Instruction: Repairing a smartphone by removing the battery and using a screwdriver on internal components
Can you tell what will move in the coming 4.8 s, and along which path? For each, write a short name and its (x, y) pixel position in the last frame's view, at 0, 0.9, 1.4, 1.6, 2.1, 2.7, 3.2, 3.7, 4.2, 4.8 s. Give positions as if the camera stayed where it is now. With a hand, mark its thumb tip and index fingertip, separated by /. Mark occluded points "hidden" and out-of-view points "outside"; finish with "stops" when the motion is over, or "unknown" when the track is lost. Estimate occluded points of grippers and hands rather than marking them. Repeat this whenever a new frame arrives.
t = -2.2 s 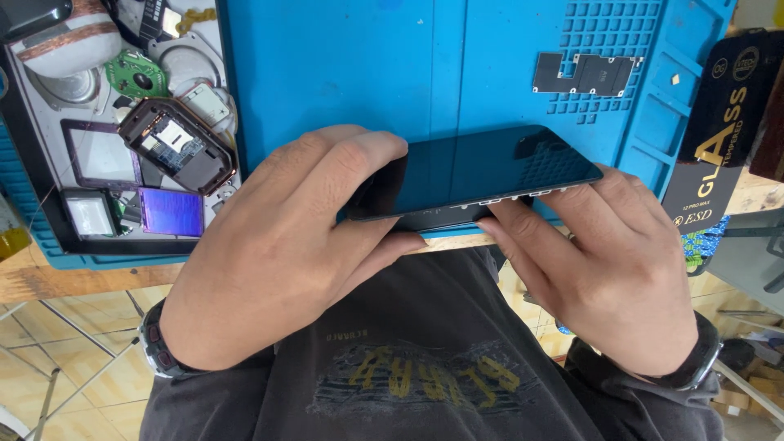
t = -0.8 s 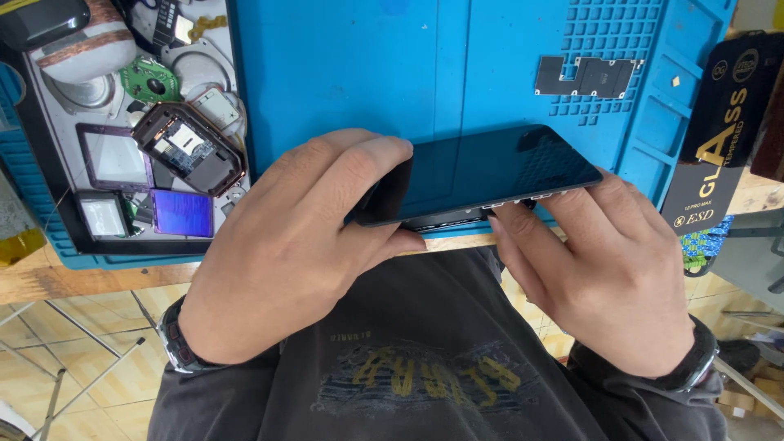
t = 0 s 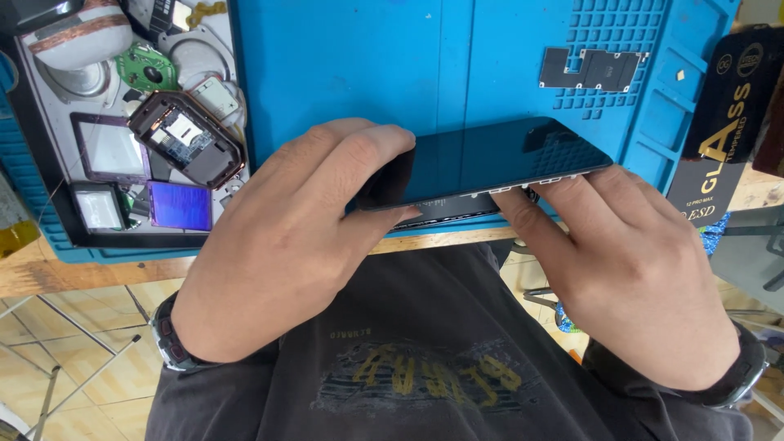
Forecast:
black smartphone with loose screen: (475, 175) (477, 175) (477, 175) (471, 177) (469, 179) (477, 180) (490, 206) (517, 234) (504, 238) (487, 241)
left hand: (407, 213)/(409, 145) (409, 212)/(409, 146) (417, 214)/(413, 150) (419, 217)/(416, 152) (417, 221)/(414, 190) (433, 225)/(417, 201) (416, 217)/(473, 205) (423, 242)/(509, 221) (439, 294)/(492, 236) (424, 283)/(450, 229)
right hand: (529, 230)/(503, 188) (533, 218)/(508, 187) (484, 236)/(487, 206) (480, 252)/(493, 208) (496, 229)/(495, 186) (500, 215)/(499, 193) (528, 229)/(515, 188) (783, 318)/(759, 276) outside outside

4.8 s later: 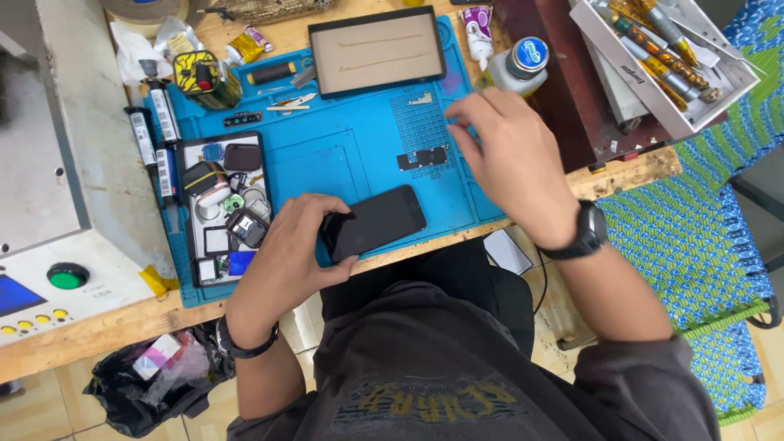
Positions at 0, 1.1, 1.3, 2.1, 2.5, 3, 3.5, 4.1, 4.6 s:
black smartphone with loose screen: (374, 223) (381, 212) (380, 209) (378, 204) (374, 204) (373, 211) stops
left hand: (354, 258)/(346, 215) (361, 249)/(346, 212) (359, 247)/(345, 207) (358, 240)/(337, 210) (355, 245)/(328, 220) stops
right hand: (455, 125)/(457, 111) (476, 353)/(484, 354) (430, 255)/(407, 262) (400, 231)/(412, 211) (392, 242)/(404, 220) (399, 243)/(420, 210) (403, 236)/(422, 204) stops

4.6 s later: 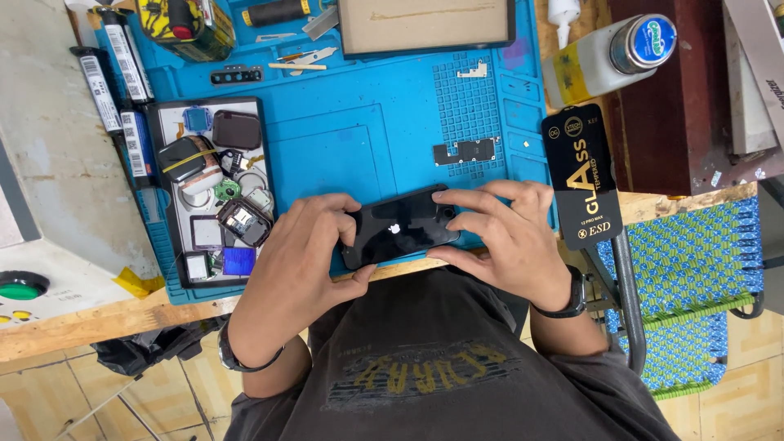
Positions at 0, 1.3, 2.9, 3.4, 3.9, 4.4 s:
yellow and black patterned bottle: (186, 27) (186, 27) (309, 88) (363, 162) stops
left hand: (370, 265)/(343, 244) (341, 239)/(346, 219) (321, 238)/(324, 228) (328, 233)/(331, 223) (328, 238)/(311, 220) (335, 327)/(309, 304)
right hand: (425, 256)/(454, 228) (586, 34)/outside (314, 162)/(237, 113) (353, 203)/(319, 174) (484, 82)/(494, 75) (473, 76)/(493, 72)

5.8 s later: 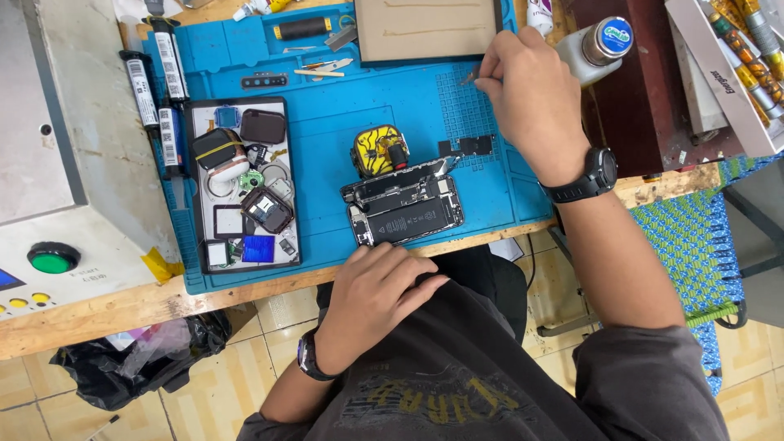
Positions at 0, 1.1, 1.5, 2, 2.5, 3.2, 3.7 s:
small silver metal bracket: (468, 80) (465, 79) (465, 79) hidden hidden (432, 241) (426, 197)
left hand: (446, 277)/(428, 272) (439, 274)/(425, 273) (439, 273)/(425, 272) (436, 276)/(424, 274) (443, 267)/(431, 247) (424, 253)/(423, 240) (418, 204)/(416, 197)
right hand: (479, 84)/(491, 74) (470, 71)/(472, 48) (470, 71)/(475, 54) (473, 76)/(480, 59) (522, 203)/(521, 200) (442, 239)/(438, 225) (459, 204)/(455, 202)

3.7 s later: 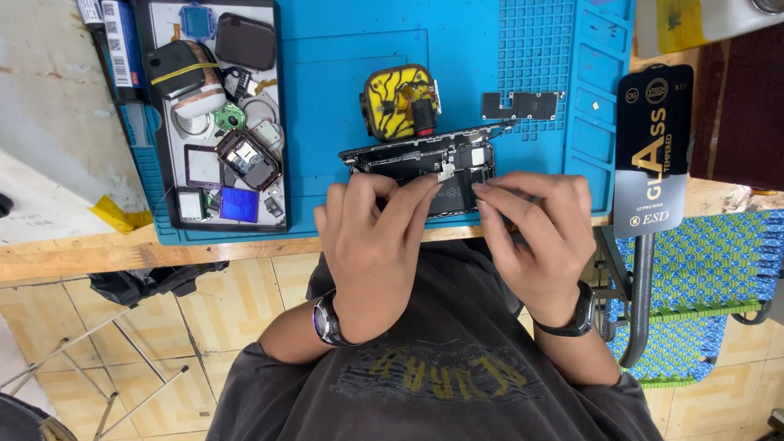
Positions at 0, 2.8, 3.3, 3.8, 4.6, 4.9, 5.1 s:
right hand: (484, 195)/(479, 191) outside outside outside outside outside outside

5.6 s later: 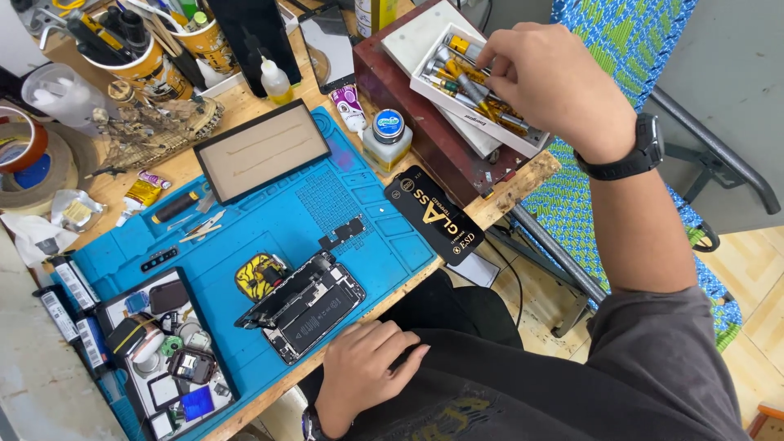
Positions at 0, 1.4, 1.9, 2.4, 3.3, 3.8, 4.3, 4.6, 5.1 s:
yellow precision screwdriver with silver cap: hidden hidden hidden hidden (291, 154) (392, 215) (401, 269) (407, 274) (422, 282)
left hand: (426, 342)/(414, 346) (408, 340)/(395, 347) (407, 338)/(394, 345) (403, 339)/(388, 347) (402, 339)/(377, 354) (360, 346)/(331, 335) (352, 335)/(330, 328) (350, 338)/(336, 332) (350, 340)/(340, 333)

